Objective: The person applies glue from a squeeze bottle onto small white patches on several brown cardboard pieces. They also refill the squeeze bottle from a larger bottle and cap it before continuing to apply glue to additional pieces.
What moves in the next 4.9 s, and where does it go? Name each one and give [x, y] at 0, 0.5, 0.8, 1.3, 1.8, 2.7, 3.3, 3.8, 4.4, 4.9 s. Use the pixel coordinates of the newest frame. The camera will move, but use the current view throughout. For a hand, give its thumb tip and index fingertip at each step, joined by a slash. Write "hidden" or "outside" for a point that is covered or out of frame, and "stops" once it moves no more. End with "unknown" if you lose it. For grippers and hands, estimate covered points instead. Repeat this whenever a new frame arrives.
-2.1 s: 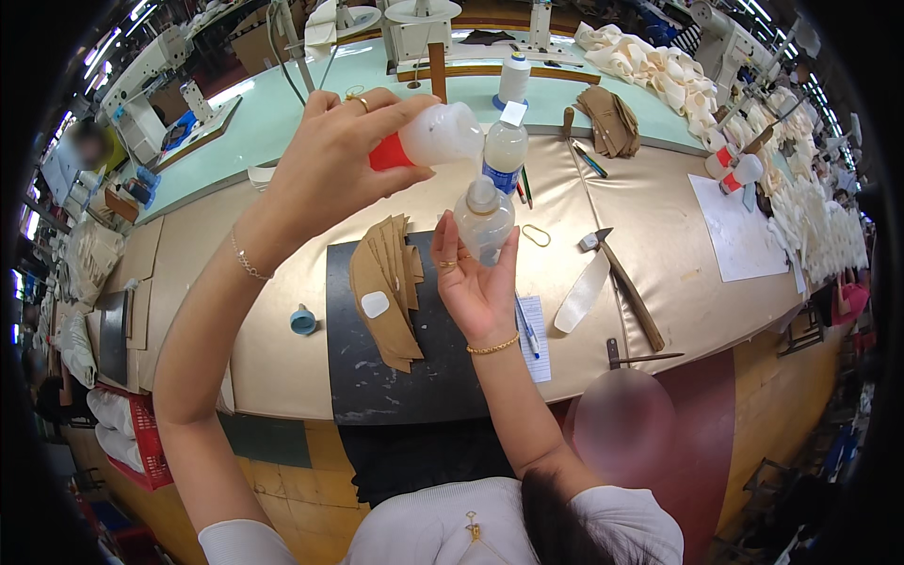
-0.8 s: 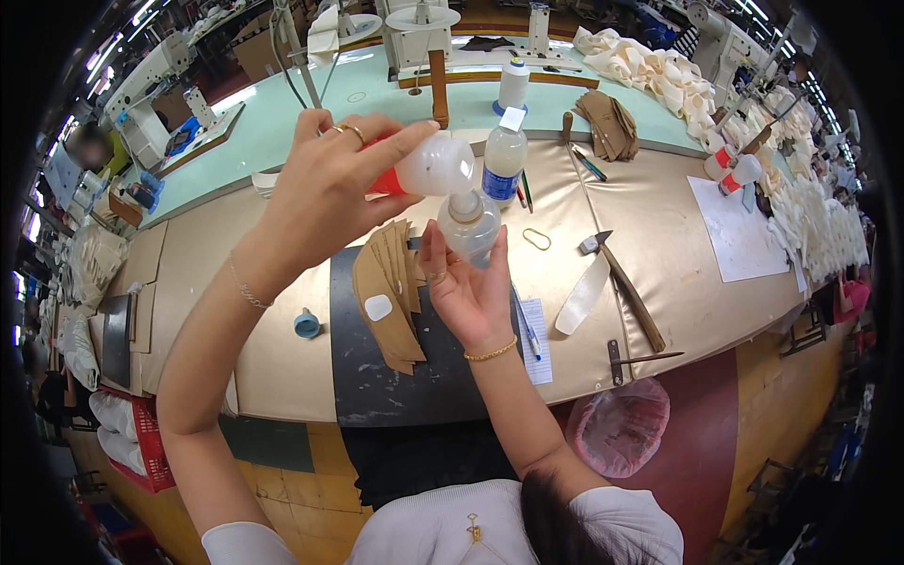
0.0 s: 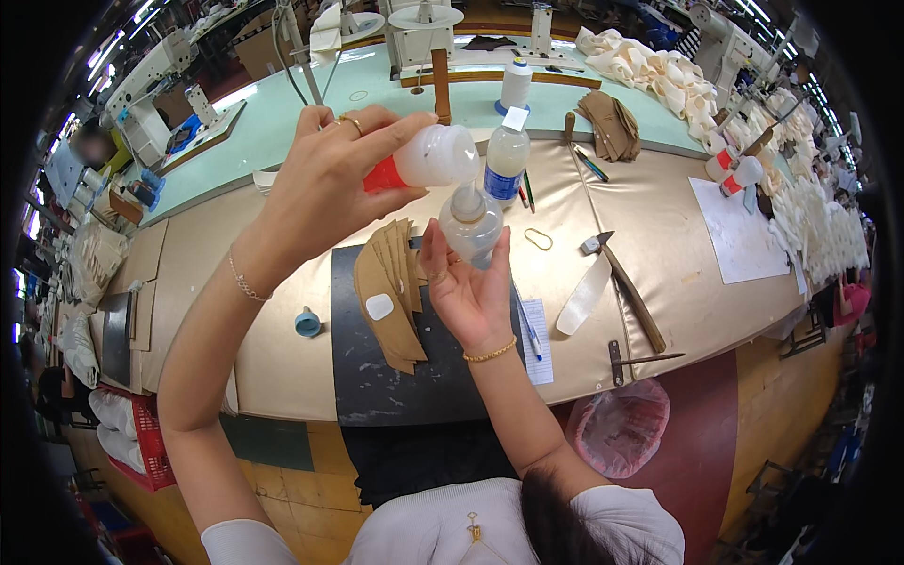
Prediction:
squeeze bottle with red label: [395, 167] [388, 194] [380, 206] [352, 211] [359, 221] [375, 234] [358, 247] [351, 238] [353, 225] [395, 218]
clear unlabeled plastic bottle: [472, 225] [473, 218] [477, 212] [471, 208] [490, 205] [496, 209] [487, 189] [509, 186] [473, 216] [517, 180]
left hand: [412, 189]/[431, 123] [402, 220]/[420, 149] [394, 240]/[409, 164] [368, 242]/[378, 173] [375, 242]/[377, 174] [405, 250]/[403, 186] [380, 272]/[385, 201] [377, 262]/[376, 189] [384, 238]/[368, 173] [419, 225]/[407, 168]
right hand: [504, 226]/[442, 220] [509, 217]/[441, 207] [518, 210]/[450, 197] [511, 205]/[438, 194] [533, 205]/[461, 187] [529, 191]/[466, 201] [527, 176]/[467, 171] [535, 184]/[482, 172] [514, 208]/[446, 199] [557, 181]/[486, 161]

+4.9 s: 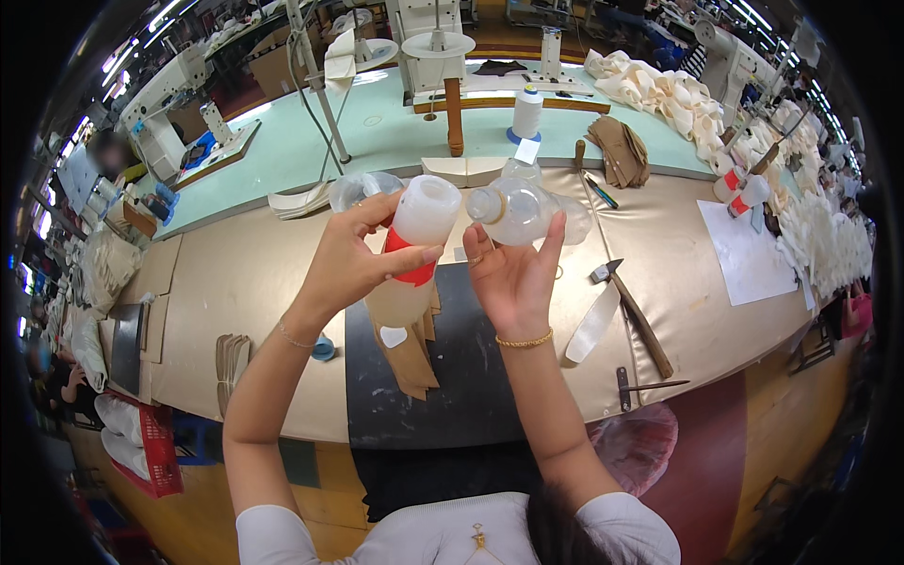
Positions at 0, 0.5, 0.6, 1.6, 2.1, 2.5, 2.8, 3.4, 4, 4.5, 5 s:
squeeze bottle with red label: [411, 254] [420, 209] [418, 196] [428, 193] [429, 194] [429, 194] [429, 194] [429, 194] [429, 194] [429, 194] [437, 196]
clear unlabeled plastic bottle: [528, 213] [537, 229] [546, 234] [602, 205] [607, 206] [607, 203] [581, 215] [525, 283] [518, 281] stops
blue nozzle cap: [323, 347] [323, 347] [323, 347] [323, 347] [323, 347] [323, 347] [323, 347] [322, 348] [362, 299] [441, 170] [418, 161]
left hand: [434, 260]/[422, 203] [424, 205]/[408, 169] [417, 189]/[398, 159] [437, 193]/[410, 170] [373, 247]/[335, 205] [296, 337]/[262, 308] [340, 347]/[314, 325] [333, 347]/[320, 330] [375, 316]/[356, 287] [443, 252]/[374, 185] [461, 191]/[447, 170]
right hand: [568, 215]/[499, 195] [572, 234]/[509, 217] [573, 240]/[518, 224] [620, 217]/[583, 197] [616, 225]/[583, 201] [618, 242]/[587, 214] [615, 243]/[579, 233] [546, 301]/[517, 256] [491, 292]/[493, 245] [441, 187]/[451, 162] [433, 174]/[428, 151]

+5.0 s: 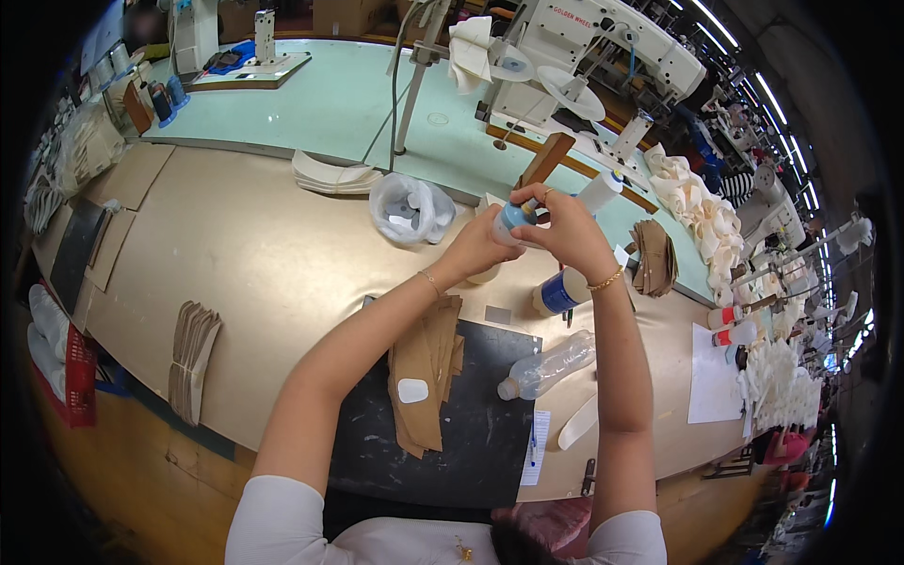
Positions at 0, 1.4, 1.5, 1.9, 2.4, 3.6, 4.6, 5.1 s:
squeeze bottle with red label: [493, 243] [504, 342] [523, 386] [511, 366] [513, 451] [484, 491] [484, 425] [497, 392]
blue nozzle cap: [517, 218] [615, 280] [632, 337] [623, 336] [620, 392] [570, 439] [563, 386] [552, 372]
left hand: [522, 251]/[512, 219] [586, 366]/[572, 321] [591, 401]/[584, 356] [582, 409]/[578, 341] [578, 484]/[580, 434] [524, 499]/[550, 466] [543, 424]/[537, 373] [550, 393]/[534, 322]
right hand: [514, 230]/[517, 200] [662, 322]/[618, 226] [689, 384]/[629, 248] [654, 395]/[629, 267] [679, 429]/[620, 302] [624, 456]/[513, 354] [588, 427]/[540, 328] [565, 399]/[531, 315]

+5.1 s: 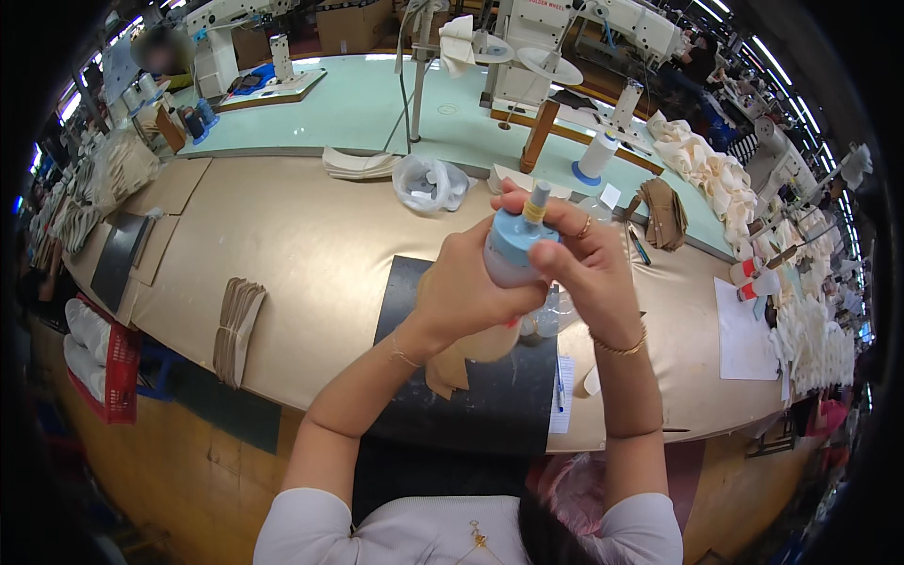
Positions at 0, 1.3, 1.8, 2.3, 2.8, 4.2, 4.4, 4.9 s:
squeeze bottle with red label: [500, 297] [494, 367] [489, 323] [483, 377] [494, 289] [513, 194] [502, 201] [503, 219]
blue nozzle cap: [523, 234] [545, 298] [522, 263] [532, 312] [524, 243] [520, 140] [504, 162] [504, 186]
left hand: [545, 289]/[525, 235] [539, 364]/[559, 330] [538, 315]/[529, 261] [510, 376]/[553, 345] [545, 280]/[526, 235] [546, 167]/[527, 154] [534, 180]/[515, 165] [521, 205]/[511, 190]
right hand: [536, 254]/[508, 207] [589, 323]/[515, 257] [539, 290]/[511, 228] [583, 330]/[494, 266] [530, 253]/[510, 217] [739, 209]/[728, 181] [726, 185]/[721, 173] [741, 260]/[747, 256]

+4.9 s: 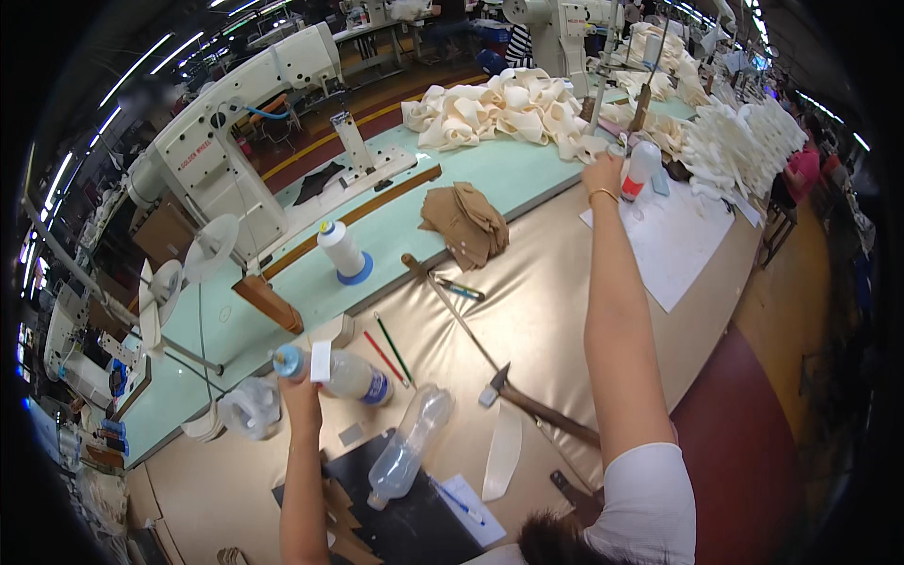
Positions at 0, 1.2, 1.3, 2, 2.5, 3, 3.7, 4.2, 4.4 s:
squeeze bottle with red label: [322, 376] [306, 387] stops
squeeze bottle with red label: [610, 164] [415, 467] [368, 499] [380, 547] outside outside outside outside [448, 543]
white nozzle cap with tether: [619, 147] [350, 493] [310, 499] outside outside outside outside outside [421, 564]
left hand: [315, 365]/[301, 354] [434, 502]/[367, 435] [398, 527]/[347, 461] outside/[366, 548] outside outside outside outside outside/[421, 546]
right hand: [593, 164]/[596, 151] [366, 475]/[354, 435] [301, 520]/[281, 437] outside outside outside outside outside outside

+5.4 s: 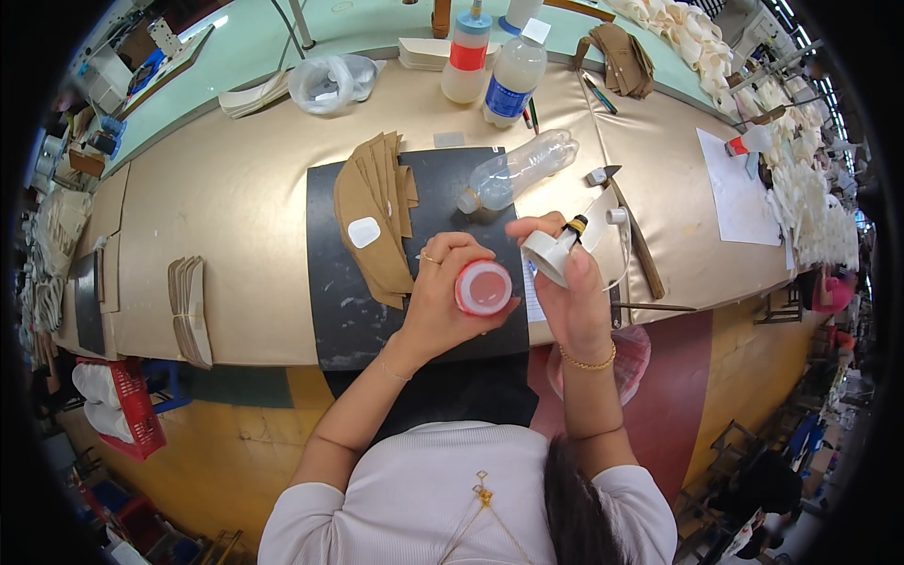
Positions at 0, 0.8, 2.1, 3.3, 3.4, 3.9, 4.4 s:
clear unlabeled plastic bottle: [518, 169] [518, 169] [518, 169] [529, 172] [549, 161] [665, 155] [732, 184]
squeeze bottle with red label: [482, 290] [466, 278] [474, 253] [457, 286] [459, 283] [499, 250] [525, 246]
white nozzle cap with tether: [551, 253] [563, 243] [639, 185] [641, 204] [641, 204] hidden hidden
left hand: [510, 302]/[488, 256] [486, 296]/[455, 246] [478, 282]/[470, 229] [472, 310]/[453, 260] [473, 307]/[455, 257] [515, 277]/[500, 223] [542, 272]/[529, 214]
right hand: [581, 249]/[517, 221] [599, 232]/[548, 215] [646, 181]/[646, 180] [531, 157]/[587, 159] [546, 157]/[597, 154] [684, 148]/[679, 108] [651, 187]/[713, 85]

